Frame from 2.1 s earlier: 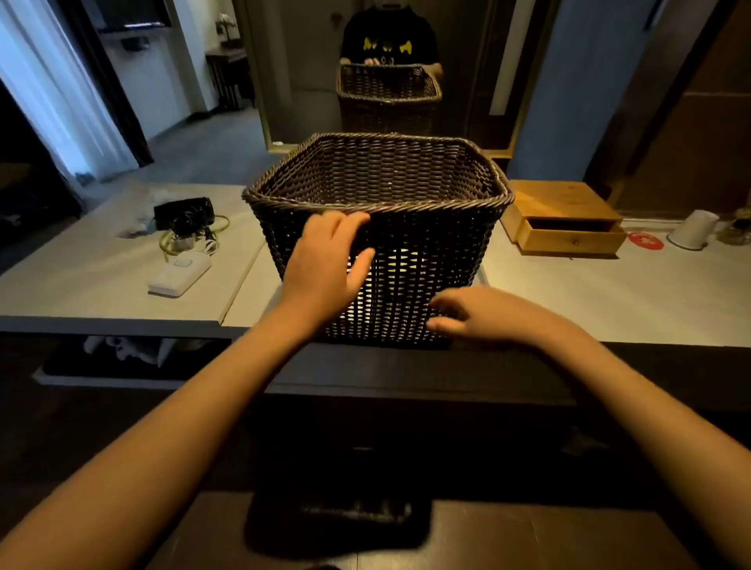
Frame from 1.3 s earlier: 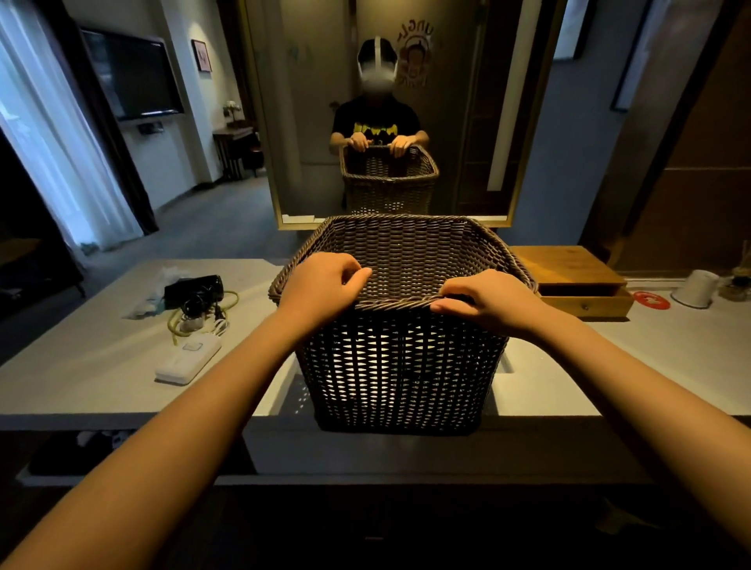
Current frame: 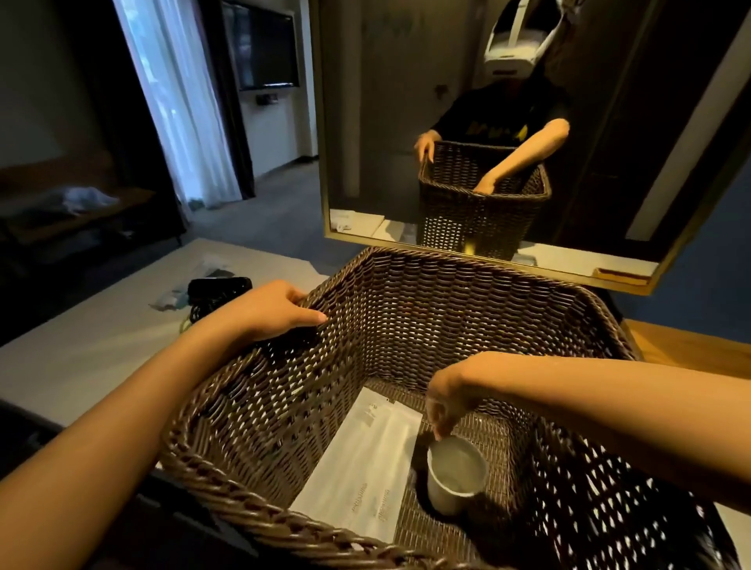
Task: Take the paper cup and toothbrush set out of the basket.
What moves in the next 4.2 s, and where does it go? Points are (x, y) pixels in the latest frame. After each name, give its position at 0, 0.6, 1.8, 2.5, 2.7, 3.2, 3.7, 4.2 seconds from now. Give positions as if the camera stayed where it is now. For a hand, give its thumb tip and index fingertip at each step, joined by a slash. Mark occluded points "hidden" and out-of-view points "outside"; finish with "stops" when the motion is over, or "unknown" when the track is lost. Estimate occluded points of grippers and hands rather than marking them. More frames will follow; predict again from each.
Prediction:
white paper cup with red print: (455, 475) (454, 475) (377, 274) (365, 252) (362, 252) (365, 253) (368, 253) (374, 259)
white toothbrush packet: (387, 476) (387, 476) (387, 476) (387, 476) (383, 482) (381, 495) (372, 491) (383, 457)
white toothbrush packet: (363, 468) (363, 468) (363, 468) (363, 468) (359, 473) (355, 486) (346, 486) (355, 449)
white toothbrush packet: (337, 457) (337, 457) (337, 457) (337, 457) (337, 457) (328, 471) (321, 479) (331, 442)
left hand: (328, 313)/(321, 323) (329, 309)/(325, 316) (392, 284)/(390, 238) (379, 249)/(379, 227) (377, 247)/(375, 229) (379, 248)/(375, 228) (381, 248)/(374, 227) (390, 257)/(379, 230)
right hand: (438, 434)/(443, 427) (454, 440)/(450, 442) (421, 247)/(410, 281) (383, 409)/(399, 406) (377, 415)/(390, 408) (359, 433)/(374, 402) (366, 423)/(376, 420) (380, 385)/(390, 381)

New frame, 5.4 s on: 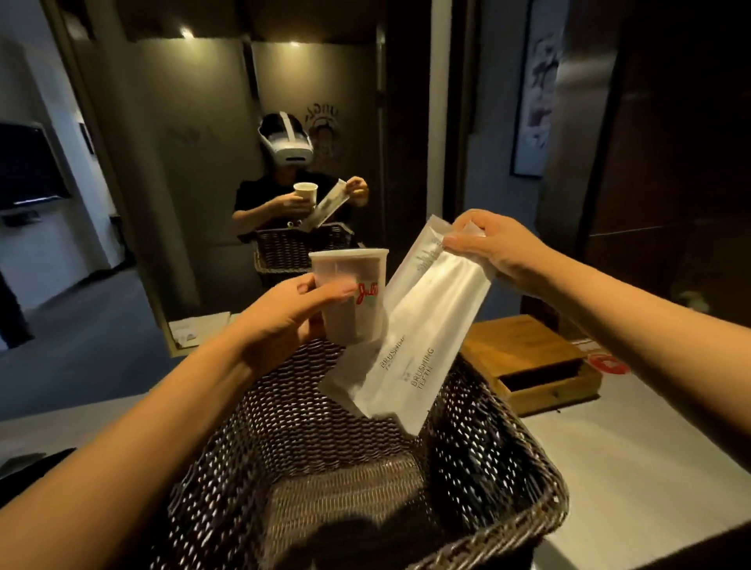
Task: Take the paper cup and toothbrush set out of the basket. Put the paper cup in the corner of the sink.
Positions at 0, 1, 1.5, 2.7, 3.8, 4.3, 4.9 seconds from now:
white paper cup with red print: (350, 295) outside (726, 336) (597, 350) (609, 362) (607, 358) (627, 349)
white toothbrush packet: (437, 335) outside outside (710, 352) (714, 358) (713, 359) (707, 357)
white toothbrush packet: (407, 323) outside outside (706, 341) (709, 346) (707, 346) (703, 346)
white toothbrush packet: (387, 311) outside outside (694, 337) (698, 343) (695, 343) (692, 343)
left hand: (352, 292)/(358, 277) outside/(746, 346) (747, 330)/(716, 325) (621, 342)/(585, 329) (625, 358)/(604, 335) (630, 352)/(606, 340) (643, 333)/(621, 321)
right hand: (440, 241)/(447, 239) outside outside (698, 333)/(697, 333) (695, 338)/(693, 338) (694, 339)/(696, 340) (687, 337)/(685, 337)

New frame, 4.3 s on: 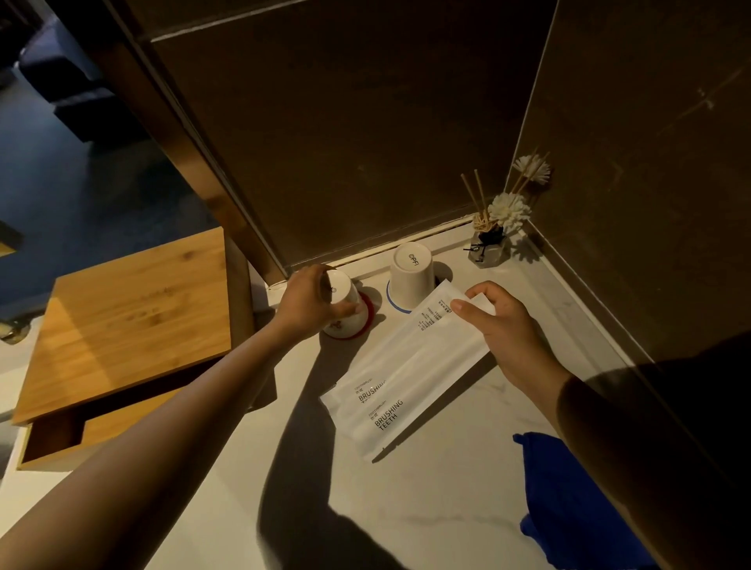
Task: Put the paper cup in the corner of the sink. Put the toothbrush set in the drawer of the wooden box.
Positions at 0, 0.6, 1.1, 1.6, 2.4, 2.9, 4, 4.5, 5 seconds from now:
white paper cup with red print: (341, 304) (347, 305) (337, 307) (326, 308) stops
white toothbrush packet: (422, 374) (397, 382) (210, 495) outside outside outside outside outside outside
white toothbrush packet: (402, 361) (385, 367) (274, 420) (71, 544) outside outside outside outside outside
white toothbrush packet: (387, 349) (371, 355) (270, 383) (57, 491) outside outside outside outside outside
wooden drawer with metal knob: (123, 427) (123, 427) (123, 427) (123, 427) (132, 451) (114, 481) (33, 536) stops
left hand: (360, 306)/(339, 276) (363, 284)/(343, 250) (302, 407)/(319, 377) (88, 510)/(117, 469) outside outside outside/(40, 511) outside outside
right hand: (456, 294)/(462, 293) (435, 294)/(441, 289) (318, 297)/(325, 292) (156, 350)/(156, 373) (134, 477)/(132, 469) (137, 509)/(138, 496) (75, 443)/(78, 422) (200, 373)/(213, 359) (188, 390)/(213, 374)

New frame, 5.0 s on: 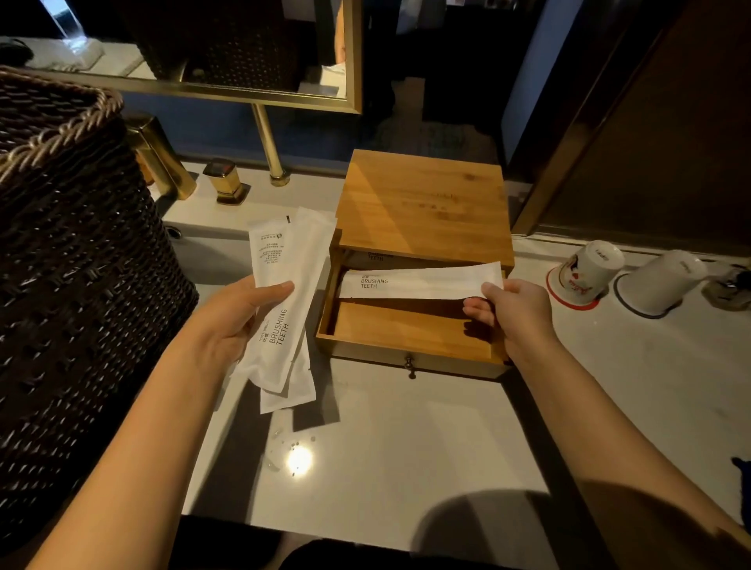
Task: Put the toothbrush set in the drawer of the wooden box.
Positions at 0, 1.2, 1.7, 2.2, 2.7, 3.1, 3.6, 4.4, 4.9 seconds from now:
white toothbrush packet: (292, 301) (349, 326) (392, 300) (402, 291) (406, 298) stops
white toothbrush packet: (271, 303) (325, 312) (306, 328) (288, 310) (283, 315) (299, 318) (312, 320) (392, 334) (402, 310)
left hand: (295, 290)/(297, 276) (348, 323)/(356, 303) (340, 313)/(342, 291) (305, 265)/(305, 266) (300, 278)/(299, 269) (316, 283)/(312, 273) (326, 287)/(329, 277) (367, 327)/(358, 330) (348, 289)/(349, 297)
right hand: (486, 281)/(489, 280) (417, 261)/(425, 242) (447, 252)/(454, 254) (442, 275)/(433, 275) (448, 284)/(443, 281) (442, 283)/(437, 280) (436, 292)/(428, 272) (439, 302)/(438, 299) (440, 289)/(431, 289)

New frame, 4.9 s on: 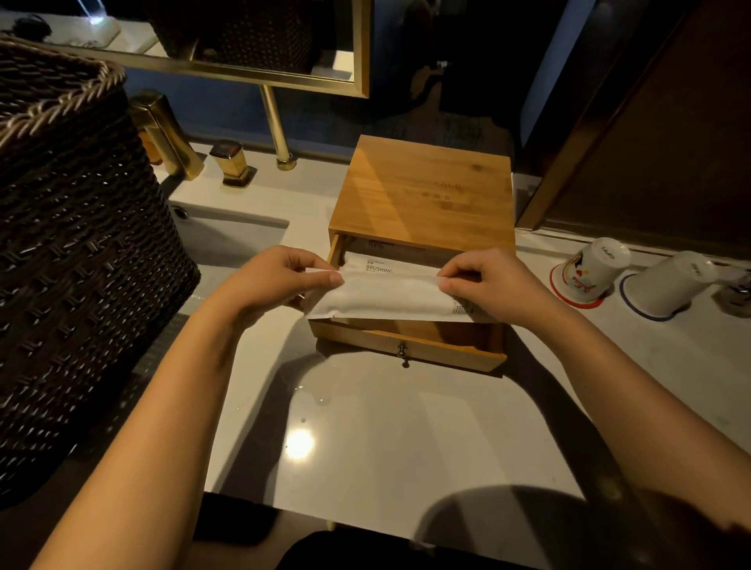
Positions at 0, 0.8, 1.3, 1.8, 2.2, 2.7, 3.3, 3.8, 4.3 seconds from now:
white toothbrush packet: (397, 297) (395, 235) (433, 268) (415, 276) (403, 260) (399, 299) (404, 311) (401, 319) (400, 319)
left hand: (343, 274)/(343, 282) (339, 235)/(356, 232) (404, 259)/(404, 237) (367, 258)/(364, 220) (395, 265)/(403, 263) (412, 280)/(416, 275) (324, 295)/(320, 277) stops
right hand: (436, 279)/(427, 278) (425, 263)/(416, 262) (478, 171)/(446, 219) (424, 273)/(414, 259) (412, 268)/(413, 258) (419, 266)/(407, 263) (414, 290)/(409, 291) (412, 307)/(407, 305) (414, 305)/(415, 294)

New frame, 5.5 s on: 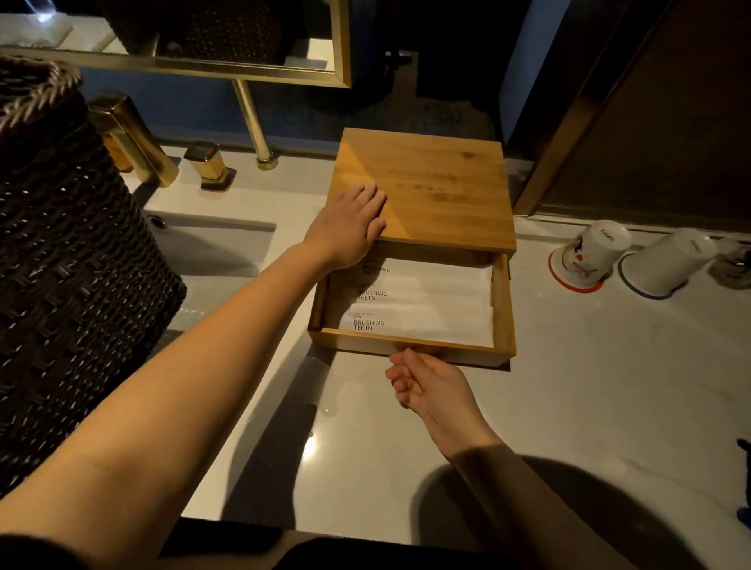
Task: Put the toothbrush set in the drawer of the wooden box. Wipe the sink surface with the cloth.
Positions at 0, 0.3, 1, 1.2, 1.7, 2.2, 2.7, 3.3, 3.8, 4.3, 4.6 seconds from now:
wooden drawer with metal knob: (412, 308) (412, 304) (415, 260) (416, 257) (417, 256) (420, 262) stops
blue cloth: (745, 482) (745, 482) (745, 482) (745, 482) (745, 482) (745, 482) (745, 482) (698, 443) (683, 431) (496, 377) (509, 375)
left hand: (383, 217)/(381, 188) (379, 225)/(381, 191) (378, 226)/(382, 192) (378, 226)/(382, 192) (379, 226)/(382, 192) (441, 267)/(431, 254) (619, 441)/(607, 385) (601, 470)/(576, 405) (550, 499)/(530, 437) (471, 520)/(443, 454) (465, 526)/(437, 458)
right hand: (404, 350)/(387, 359) (407, 345)/(390, 353) (411, 267)/(398, 272) (411, 259)/(398, 265) (411, 257)/(400, 269) (483, 328)/(484, 318) (721, 479)/(731, 440) outside outside (519, 449)/(512, 422) (518, 472)/(512, 431)

